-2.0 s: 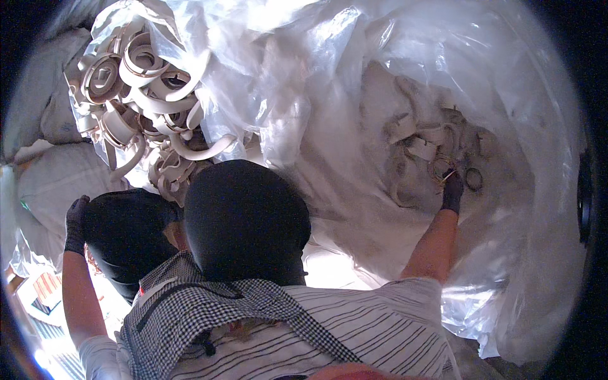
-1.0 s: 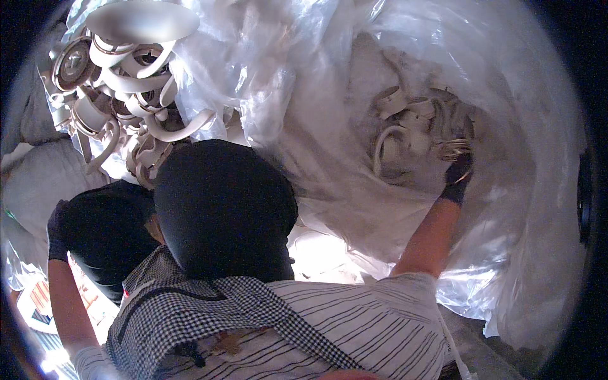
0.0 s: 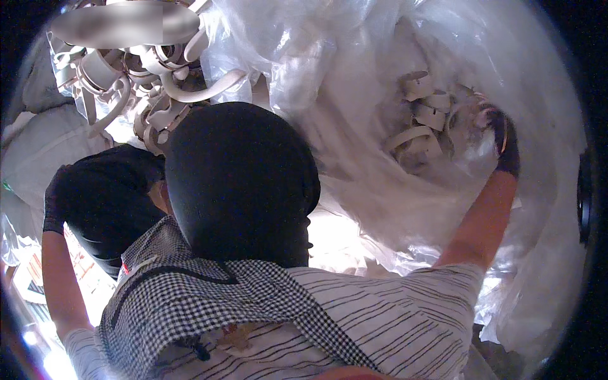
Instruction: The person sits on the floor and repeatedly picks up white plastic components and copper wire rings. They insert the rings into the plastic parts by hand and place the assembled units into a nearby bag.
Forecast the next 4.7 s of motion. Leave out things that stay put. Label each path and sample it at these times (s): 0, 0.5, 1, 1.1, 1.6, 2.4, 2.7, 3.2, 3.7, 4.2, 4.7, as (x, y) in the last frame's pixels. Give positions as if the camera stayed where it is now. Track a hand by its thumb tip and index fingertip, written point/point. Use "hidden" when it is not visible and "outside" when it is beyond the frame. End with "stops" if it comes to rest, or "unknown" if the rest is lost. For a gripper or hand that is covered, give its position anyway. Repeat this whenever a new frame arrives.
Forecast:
bunch of copper rings: (490, 122) (499, 88) (435, 69) (418, 45) (406, 53) (324, 85) (346, 86) (417, 117) (208, 363) (214, 366) (166, 323)
white plastic part with handle: hidden hidden hidden hidden hidden (411, 89) (411, 89) (415, 68) (152, 271) (192, 244) (141, 281)
left hand: (72, 175)/(77, 163) (77, 186)/(78, 169) (71, 173)/(76, 160) (79, 170)/(83, 157) (78, 170)/(82, 161) (70, 166)/(79, 158) (72, 154)/(81, 148) (76, 147)/(85, 140) (191, 314)/(93, 235) (178, 270)/(155, 257) (129, 320)/(127, 306)
right hand: (492, 132)/(491, 132) (497, 85)/(497, 85) (436, 67)/(434, 66) (418, 46)/(416, 46) (413, 49)/(422, 48) (314, 67)/(318, 58) (347, 74)/(350, 69) (427, 104)/(424, 95) (213, 364)/(209, 365) (179, 366)/(160, 321) (172, 280)/(167, 250)

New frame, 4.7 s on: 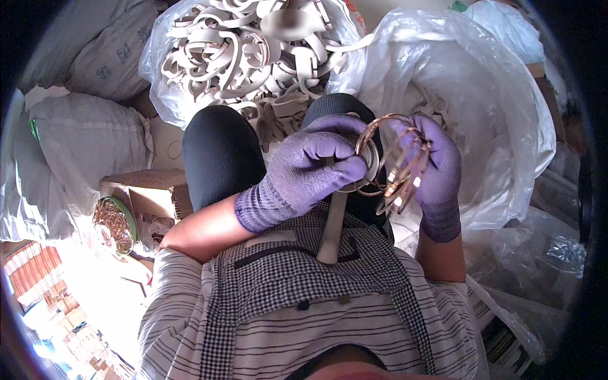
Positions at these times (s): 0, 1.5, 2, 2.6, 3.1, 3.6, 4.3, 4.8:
bunch of copper rings: (399, 169) (459, 205) (442, 226) (439, 222) (432, 226) (390, 199) (391, 192) (408, 190)
white plastic part with handle: (355, 161) (355, 162) (355, 164) (354, 165) (356, 167) (357, 170) (354, 164) (371, 163)
copper ring: (388, 152) (385, 133) (388, 130) (389, 131) (399, 131) (361, 167) (353, 157) (368, 159)
left hand: (362, 181)/(360, 168) (333, 144)/(350, 144) (331, 144)/(347, 143) (335, 147)/(349, 141) (347, 158)/(360, 154) (358, 152)/(358, 132) (343, 138)/(344, 128) (345, 150)/(350, 132)
right hand: (405, 134)/(398, 123) (464, 153)/(448, 147) (436, 154)/(411, 145) (441, 151)/(416, 141) (433, 163)/(419, 153) (380, 167)/(386, 145) (380, 147)/(387, 133) (387, 150)/(393, 134)

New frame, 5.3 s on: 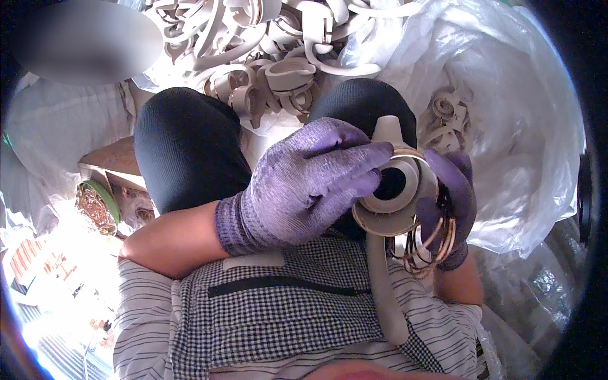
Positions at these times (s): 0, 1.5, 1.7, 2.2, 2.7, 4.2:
bunch of copper rings: (427, 237) (426, 223) (421, 223) (402, 225) (394, 213) (399, 224)
white plastic part with handle: (391, 186) (399, 184) (394, 182) (377, 173) (367, 152) (386, 252)
copper ring: (391, 191) (398, 183) (394, 178) (378, 169) (368, 150) (396, 239)
left hand: (359, 185)/(385, 151) (369, 224)/(405, 147) (372, 222)/(402, 137) (359, 205)/(391, 122) (355, 182)/(378, 107) (348, 258)/(336, 216)
right hand: (402, 202)/(423, 159) (396, 213)/(420, 141) (391, 204)/(413, 132) (369, 209)/(401, 123) (359, 195)/(392, 105) (399, 175)/(387, 148)

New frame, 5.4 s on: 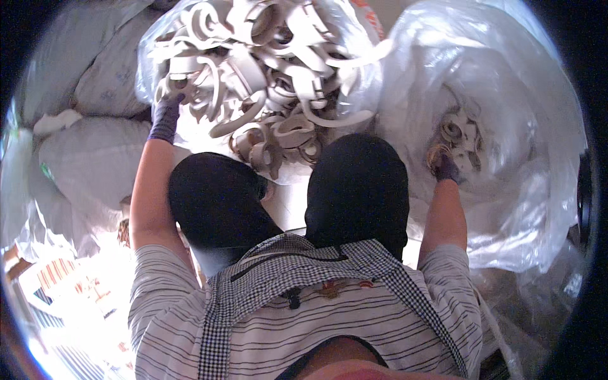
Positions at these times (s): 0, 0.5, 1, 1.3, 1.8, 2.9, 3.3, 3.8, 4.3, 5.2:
bunch of copper rings: (437, 157) (473, 227) (421, 374) (420, 242) (415, 287) (404, 291) (414, 315) (403, 310) (378, 261) (378, 271)
white plastic part with handle: (184, 72) (208, 91) hidden hidden hidden hidden hidden hidden hidden hidden
white plastic part with handle: hidden (496, 147) (356, 197) (364, 235) (368, 234) (357, 248) (361, 240) (357, 243) (360, 230) (360, 233)
copper ring: hidden hidden hidden (402, 218) (389, 226) (378, 252) (367, 267) (378, 277) (359, 228) (359, 237)
left hand: (181, 100)/(175, 93) (222, 103)/(200, 62) (361, 231)/(364, 175) (362, 272)/(375, 212) (349, 220)/(358, 217) (341, 240)/(363, 192) (351, 228)/(366, 213) (350, 233)/(375, 204) (348, 206)/(351, 192) (344, 246)/(361, 204)
right hand: (436, 161)/(442, 153) (488, 218)/(488, 200) (420, 328)/(439, 289) (421, 206)/(410, 180) (432, 231)/(432, 186) (416, 239)/(425, 222) (411, 263)/(410, 226) (399, 257)/(412, 238) (389, 218)/(387, 194) (365, 262)/(395, 204)

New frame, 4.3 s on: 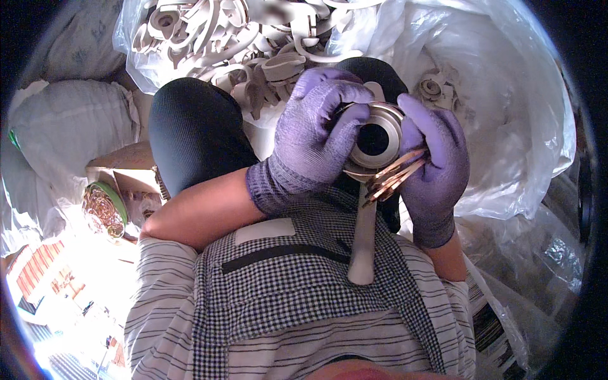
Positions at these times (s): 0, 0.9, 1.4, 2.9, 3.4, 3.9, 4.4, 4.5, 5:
bunch of copper rings: (394, 177) (389, 194) (386, 190) (404, 192) (405, 190) (406, 195) (395, 223) (399, 218) (406, 192)
white plastic part with handle: (373, 141) (370, 148) (372, 141) (379, 148) (379, 143) (374, 134) (403, 173) (416, 174) (389, 160)
copper ring: (372, 138) (369, 152) (370, 143) (379, 146) (379, 140) (374, 133) (414, 162) (426, 165) (388, 149)
left hand: (361, 112)/(364, 97) (355, 161)/(377, 108) (344, 172)/(373, 102) (355, 177)/(384, 112) (353, 171)/(380, 106) (361, 171)/(371, 90) (372, 216)/(362, 104) (370, 228)/(404, 183) (352, 196)/(381, 164)
right hand: (402, 130)/(402, 101) (371, 187)/(403, 121) (361, 197)/(406, 122) (391, 182)/(406, 113) (379, 173)/(397, 107) (381, 175)/(416, 105) (392, 179)/(433, 147) (397, 171)/(430, 144) (380, 168)/(410, 137)

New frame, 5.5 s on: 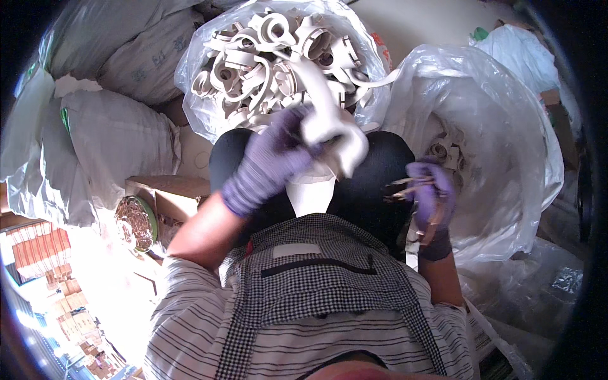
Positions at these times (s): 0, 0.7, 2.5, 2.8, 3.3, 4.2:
bunch of copper rings: (416, 204) (436, 202) (429, 219) (483, 231) (447, 236) (444, 243)
white plastic part with handle: (331, 133) (269, 16) hidden hidden hidden hidden
copper ring: (331, 133) (269, 16) hidden hidden hidden hidden
white plastic part with handle: hidden (437, 156) (387, 204) (389, 206) (393, 210) (394, 210)
left hand: (317, 149)/(310, 107) (264, 40)/(254, 33) (373, 170)/(377, 167) (369, 168)/(375, 167) (374, 170)/(380, 167) (365, 167)/(378, 158)
right hand: (414, 179)/(411, 167) (442, 187)/(443, 183) (441, 181)/(435, 156) (504, 200)/(497, 171) (425, 201)/(430, 194) (419, 204)/(426, 202)

